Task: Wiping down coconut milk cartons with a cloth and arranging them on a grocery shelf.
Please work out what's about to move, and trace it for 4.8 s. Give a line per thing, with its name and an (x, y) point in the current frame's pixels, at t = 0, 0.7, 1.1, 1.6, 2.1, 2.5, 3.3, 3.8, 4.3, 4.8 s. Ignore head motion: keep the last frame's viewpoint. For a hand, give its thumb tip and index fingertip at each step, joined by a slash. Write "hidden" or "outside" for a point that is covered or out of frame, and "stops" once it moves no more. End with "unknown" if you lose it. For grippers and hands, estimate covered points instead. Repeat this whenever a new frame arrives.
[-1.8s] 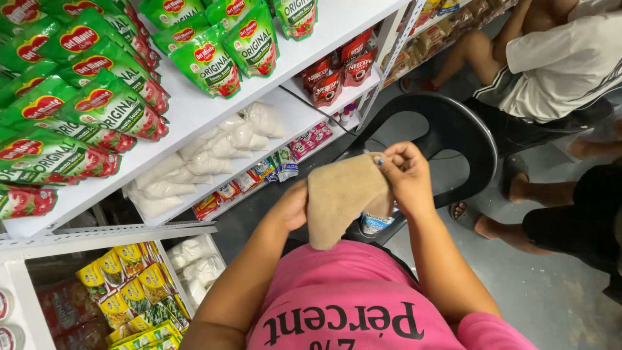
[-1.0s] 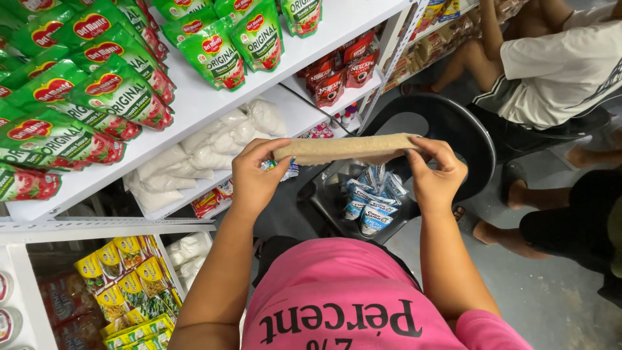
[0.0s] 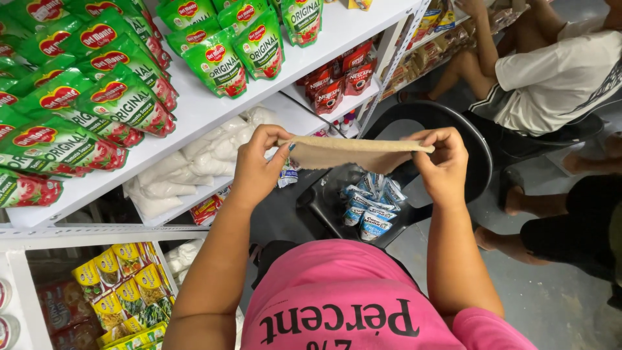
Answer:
beige cloth: (355, 153) (354, 181) (390, 160) (417, 213) (390, 225) (432, 214) (346, 137) (327, 125) (348, 189) (319, 148)
blue and white Coco Mama pouch: (375, 225) (375, 225) (375, 225) (375, 225) (379, 222) (403, 212) (334, 198) (329, 193) (322, 157) (325, 213)
left hand: (289, 146)/(285, 136) (337, 182)/(340, 160) (381, 200)/(381, 168) (326, 220)/(325, 202) (303, 246)/(302, 232) (373, 233)/(375, 190) (313, 165)/(348, 173) (321, 183)/(323, 168) (323, 173)/(289, 141) (351, 226)/(335, 170)
right hand: (413, 149)/(425, 145) (400, 174)/(369, 173) (408, 171)/(386, 164) (414, 218)/(417, 214) (391, 229)/(394, 225) (426, 214)/(424, 205) (332, 158)/(323, 126) (326, 147)/(317, 118) (337, 188)/(341, 162) (321, 171)/(306, 137)

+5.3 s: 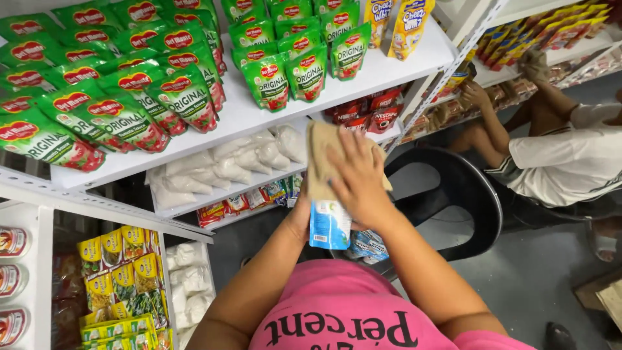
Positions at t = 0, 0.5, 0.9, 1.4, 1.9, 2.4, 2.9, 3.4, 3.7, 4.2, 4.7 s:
beige cloth: (335, 157) (344, 198) (350, 196) (344, 198) (448, 199) (352, 156) (260, 241) outside outside outside outside
blue and white Coco Mama pouch: (330, 214) (303, 172) (304, 167) (290, 153) (312, 156) (348, 222) (152, 191) outside outside outside outside
left hand: (318, 171)/(350, 169) (284, 155)/(315, 151) (289, 156)/(311, 145) (279, 155)/(290, 123) (295, 157)/(343, 117) (312, 188)/(358, 181) (192, 200)/(110, 174) unknown
right hand: (331, 176)/(324, 146) (360, 216)/(352, 195) (365, 211)/(349, 188) (358, 214)/(342, 186) (456, 218)/(461, 204) (349, 178)/(347, 137) (246, 237)/(221, 189) outside outside outside outside

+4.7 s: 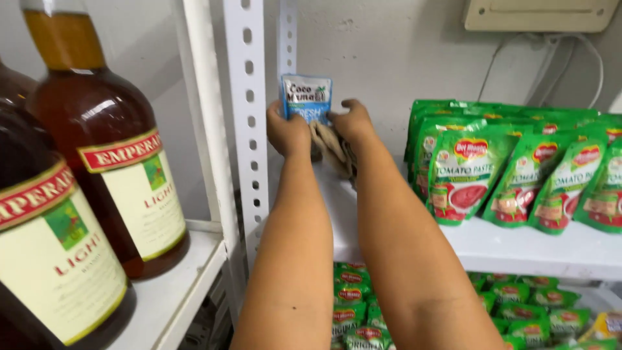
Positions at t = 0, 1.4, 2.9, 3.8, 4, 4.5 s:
beige cloth: (331, 149) outside outside outside outside outside
left hand: (292, 117)/(280, 102) outside outside outside outside outside
right hand: (327, 116)/(342, 107) outside outside outside outside outside

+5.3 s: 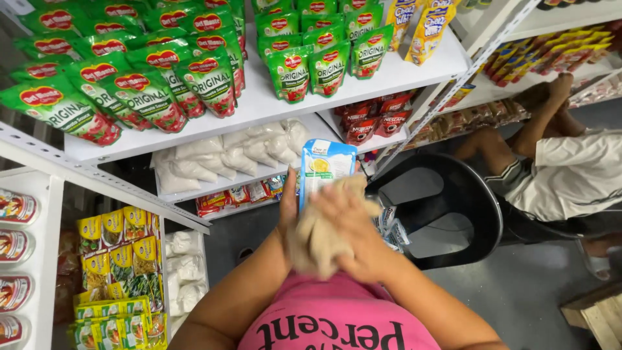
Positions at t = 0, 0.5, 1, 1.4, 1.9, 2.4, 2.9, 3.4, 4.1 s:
beige cloth: (326, 231) (343, 233) (347, 197) (336, 245) (69, 134) outside outside outside outside
blue and white Coco Mama pouch: (327, 177) (327, 190) (331, 179) (255, 168) outside hidden outside outside outside
left hand: (305, 181)/(320, 158) (299, 171)/(328, 163) (317, 160)/(353, 161) (214, 149)/(254, 114) unknown
right hand: (342, 259)/(312, 212) (354, 262)/(336, 205) (354, 207)/(340, 167) (352, 248)/(348, 256) outside unknown

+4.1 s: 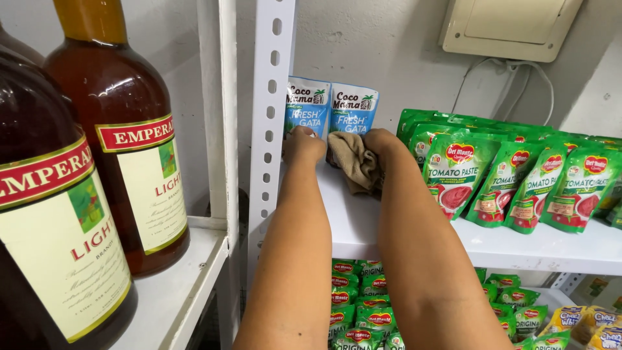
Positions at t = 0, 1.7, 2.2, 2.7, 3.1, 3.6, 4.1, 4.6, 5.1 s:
beige cloth: (353, 161) (403, 221) outside outside outside outside outside outside outside
blue and white Coco Mama pouch: (353, 115) (419, 161) stops
left hand: (314, 137)/(310, 135) (366, 159)/(374, 183) outside outside outside outside outside outside outside
right hand: (365, 137)/(363, 146) (426, 284)/(469, 230) outside outside outside outside outside outside outside

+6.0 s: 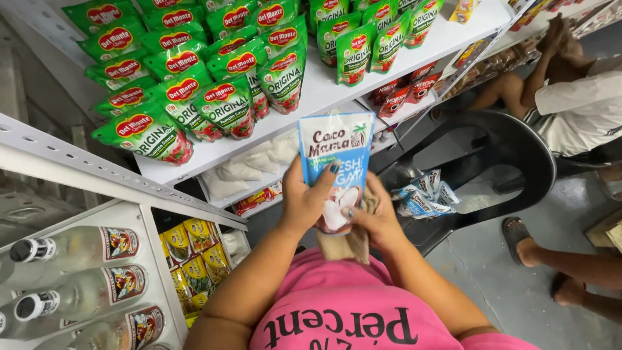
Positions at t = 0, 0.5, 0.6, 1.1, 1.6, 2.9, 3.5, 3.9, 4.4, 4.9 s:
beige cloth: (350, 233) (345, 147) (351, 121) (342, 140) (338, 168) outside outside outside outside (440, 214)
blue and white Coco Mama pouch: (336, 170) (338, 201) (344, 191) (331, 196) (306, 149) hidden outside hidden hidden hidden
left hand: (335, 169)/(315, 148) (296, 167)/(330, 149) (306, 166)/(336, 139) (298, 162)/(324, 146) (283, 160)/(303, 147) unknown
right hand: (350, 213)/(359, 168) (349, 179)/(332, 150) (364, 150)/(355, 126) (354, 172)/(335, 151) (362, 192)/(333, 187) outside outside outside (356, 76)/outside (443, 211)/(446, 205)

